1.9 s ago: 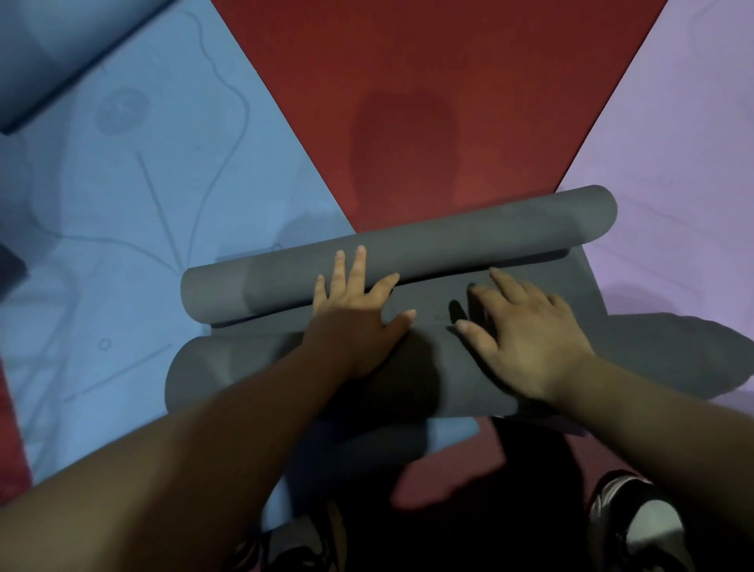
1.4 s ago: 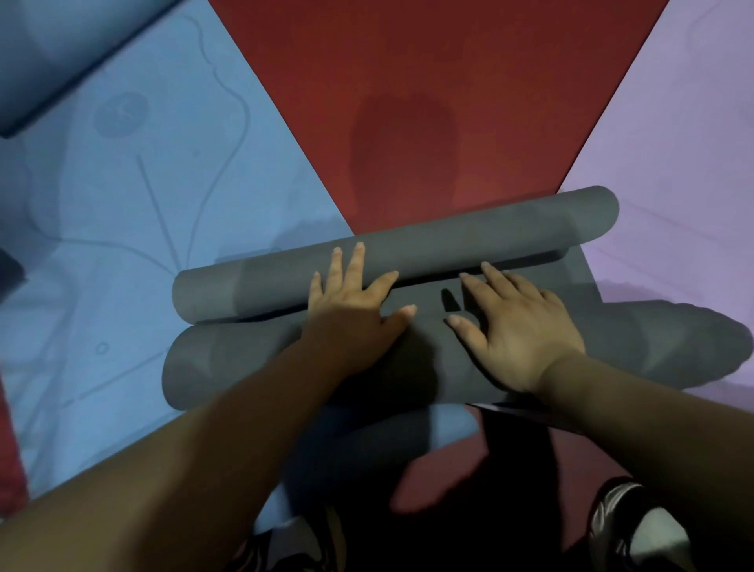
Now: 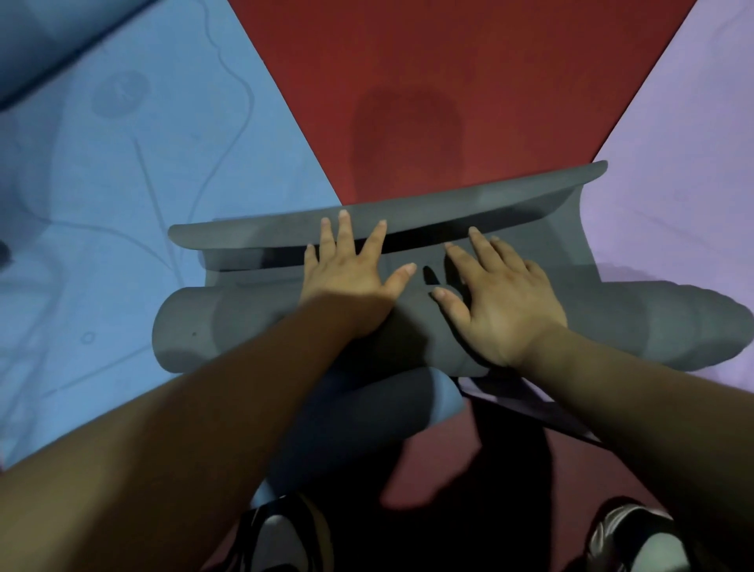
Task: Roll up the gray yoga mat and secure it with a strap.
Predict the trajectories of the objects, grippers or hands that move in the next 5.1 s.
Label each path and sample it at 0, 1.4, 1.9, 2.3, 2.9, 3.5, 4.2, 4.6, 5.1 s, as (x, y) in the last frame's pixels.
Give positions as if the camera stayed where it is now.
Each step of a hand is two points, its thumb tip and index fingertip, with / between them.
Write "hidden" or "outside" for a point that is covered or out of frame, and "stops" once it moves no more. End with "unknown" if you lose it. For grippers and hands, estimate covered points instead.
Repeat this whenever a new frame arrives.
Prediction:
gray yoga mat: (436, 307) (425, 275) (429, 259) (429, 253) (428, 248) (434, 233) (434, 224) (435, 229) (441, 249)
left hand: (408, 263)/(380, 218) (408, 232)/(380, 191) (405, 217)/(375, 176) (407, 217)/(376, 179) (403, 199)/(374, 170) (404, 203)/(376, 170) (406, 176)/(379, 159) (404, 193)/(373, 174) (400, 239)/(371, 211)
right hand: (437, 285)/(452, 239) (440, 252)/(457, 216) (444, 200)/(461, 164) (445, 185)/(463, 155) (442, 207)/(461, 174) (448, 163)/(465, 140) (457, 162)/(485, 154) (459, 178)/(489, 178) (445, 273)/(477, 220)

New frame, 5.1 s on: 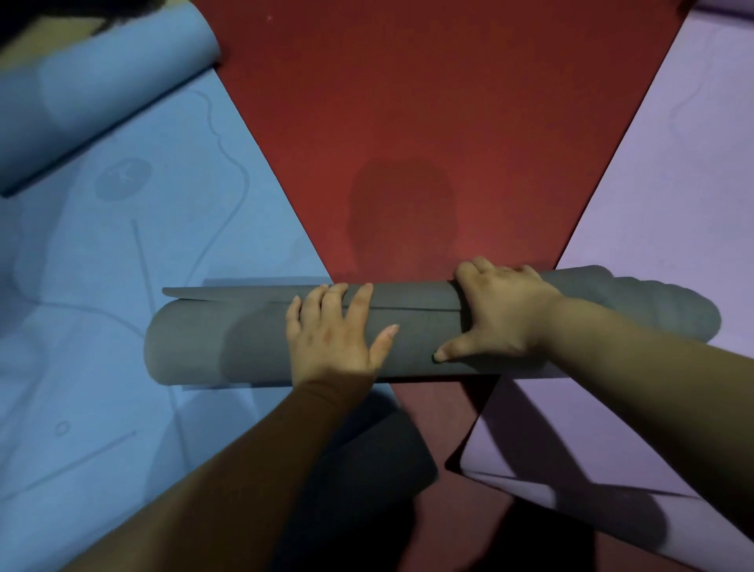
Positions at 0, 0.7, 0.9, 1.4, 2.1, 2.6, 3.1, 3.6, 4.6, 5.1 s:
gray yoga mat: (430, 330) (424, 367) (426, 370) (626, 119) hidden hidden hidden hidden hidden hidden
left hand: (388, 322)/(359, 291) (304, 347)/(227, 360) (294, 331)/(201, 341) unknown
right hand: (435, 359)/(465, 300) (364, 374)/(355, 294) (354, 358)/(354, 289) outside unknown

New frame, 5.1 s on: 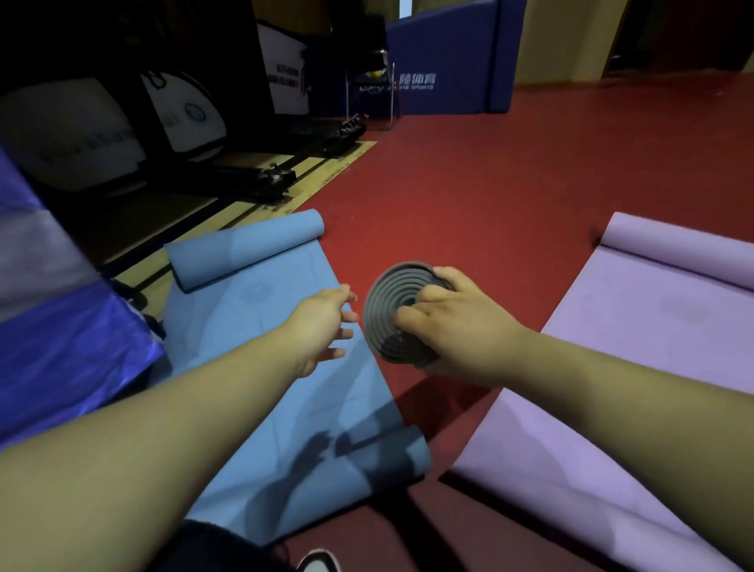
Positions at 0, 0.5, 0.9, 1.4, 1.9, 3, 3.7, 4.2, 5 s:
gray yoga mat: (403, 318) (463, 374) (431, 410) (407, 412) (404, 407) (556, 490) (532, 418) (526, 399) (540, 385)
black loop strap: hidden hidden hidden hidden outside (343, 290) (491, 231) (509, 227) (532, 272)
left hand: (347, 285)/(362, 297) (312, 482)/(311, 474) outside outside outside (354, 224)/(394, 237) (465, 239)/(498, 257) (493, 253)/(493, 268) (505, 366)/(507, 308)
right hand: (428, 364)/(413, 331) (425, 456)/(396, 423) (381, 550)/(325, 523) (333, 569)/(282, 547) (363, 555)/(316, 532) (477, 409)/(546, 293) (513, 327)/(571, 201) (563, 230)/(548, 179) (563, 171)/(526, 169)

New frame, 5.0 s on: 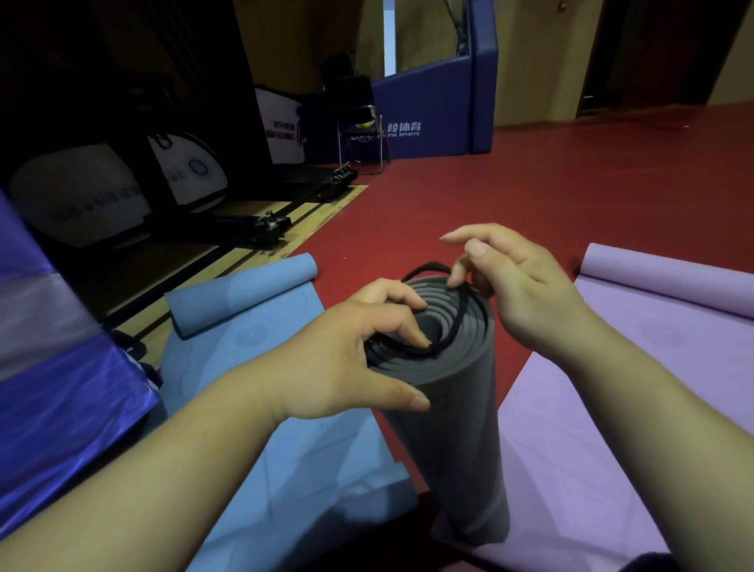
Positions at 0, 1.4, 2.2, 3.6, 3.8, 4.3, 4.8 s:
gray yoga mat: (454, 419) (452, 394) (448, 386) (444, 383) (446, 371) (425, 348) (396, 378)
blue yoga mat: (271, 430) (271, 430) (271, 430) (271, 430) (271, 430) (271, 430) (287, 377)
black loop strap: (448, 324) (439, 328) (423, 355) (435, 394) (441, 372) (416, 297) (381, 328)
left hand: (426, 404)/(428, 355) (431, 334)/(368, 339) (423, 393)/(393, 344) (439, 393)/(421, 342) (446, 377)/(409, 343) (411, 380)/(398, 366) (316, 470)/(315, 450)
right hand: (469, 243)/(440, 243) (494, 253)/(477, 285) (456, 327)/(481, 237) (479, 429)/(486, 331) (472, 413)/(485, 340) (434, 447)/(459, 400) (387, 446)/(388, 435)

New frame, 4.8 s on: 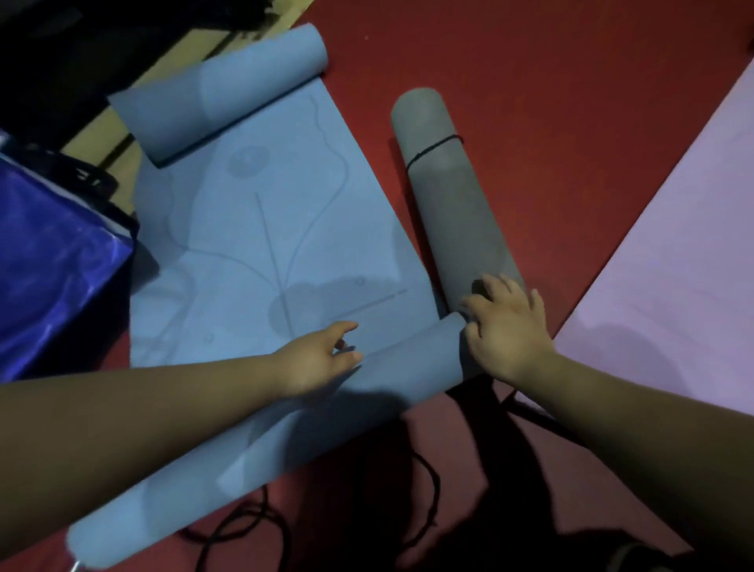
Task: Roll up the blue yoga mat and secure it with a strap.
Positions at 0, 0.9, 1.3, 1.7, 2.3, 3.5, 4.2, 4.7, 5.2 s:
blue yoga mat: (271, 248) (297, 328) (301, 331) (303, 333) (306, 335) (305, 329) (303, 318) (301, 313) (298, 312)
left hand: (360, 353)/(355, 322) (287, 506)/(282, 484) (291, 519)/(286, 497) (291, 505)/(287, 481) (298, 526)/(285, 508) (289, 493)/(286, 467) (282, 476)/(282, 449) (281, 461)/(284, 436) (281, 459)/(285, 437)
right hand: (466, 323)/(461, 304) (378, 469)/(374, 445) (375, 466)/(374, 442) (369, 464)/(373, 440) (376, 463)/(395, 445) (377, 463)/(363, 435) (372, 443)/(365, 417) (364, 426)/(363, 397) (365, 430)/(367, 390)

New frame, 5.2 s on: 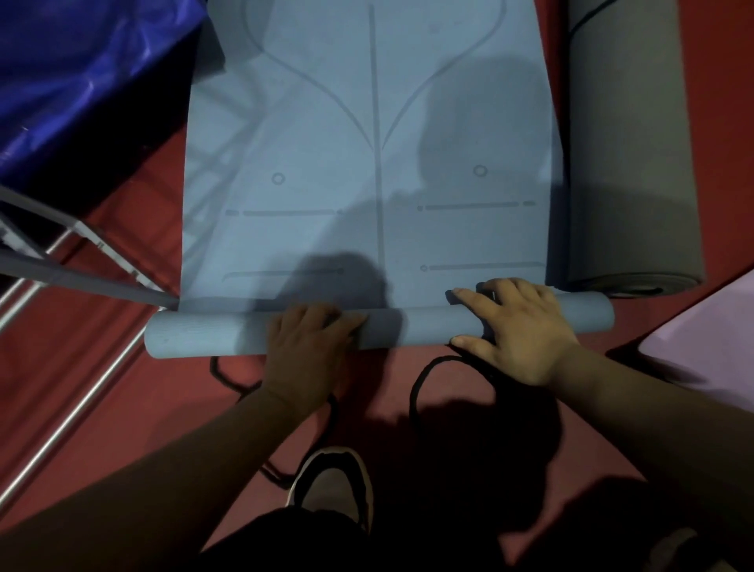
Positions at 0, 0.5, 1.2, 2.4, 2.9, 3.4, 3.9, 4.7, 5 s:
blue yoga mat: (377, 183) (382, 176) (386, 164) (389, 159) (386, 157) (383, 159) (426, 184) stops
left hand: (349, 336)/(354, 314) (358, 329)/(354, 302) (355, 316)/(352, 291) (353, 304)/(345, 285) (353, 299)/(344, 274) (360, 291)/(350, 266) (403, 330)/(390, 302) (387, 344)/(371, 311) (387, 328)/(374, 303)
right hand: (457, 336)/(458, 294) (476, 328)/(483, 287) (504, 313)/(535, 263) (508, 289)/(539, 262) (494, 292)/(514, 265) (462, 293)/(466, 261) (516, 330)/(505, 295) (509, 335)/(503, 303) (507, 343)/(514, 301)

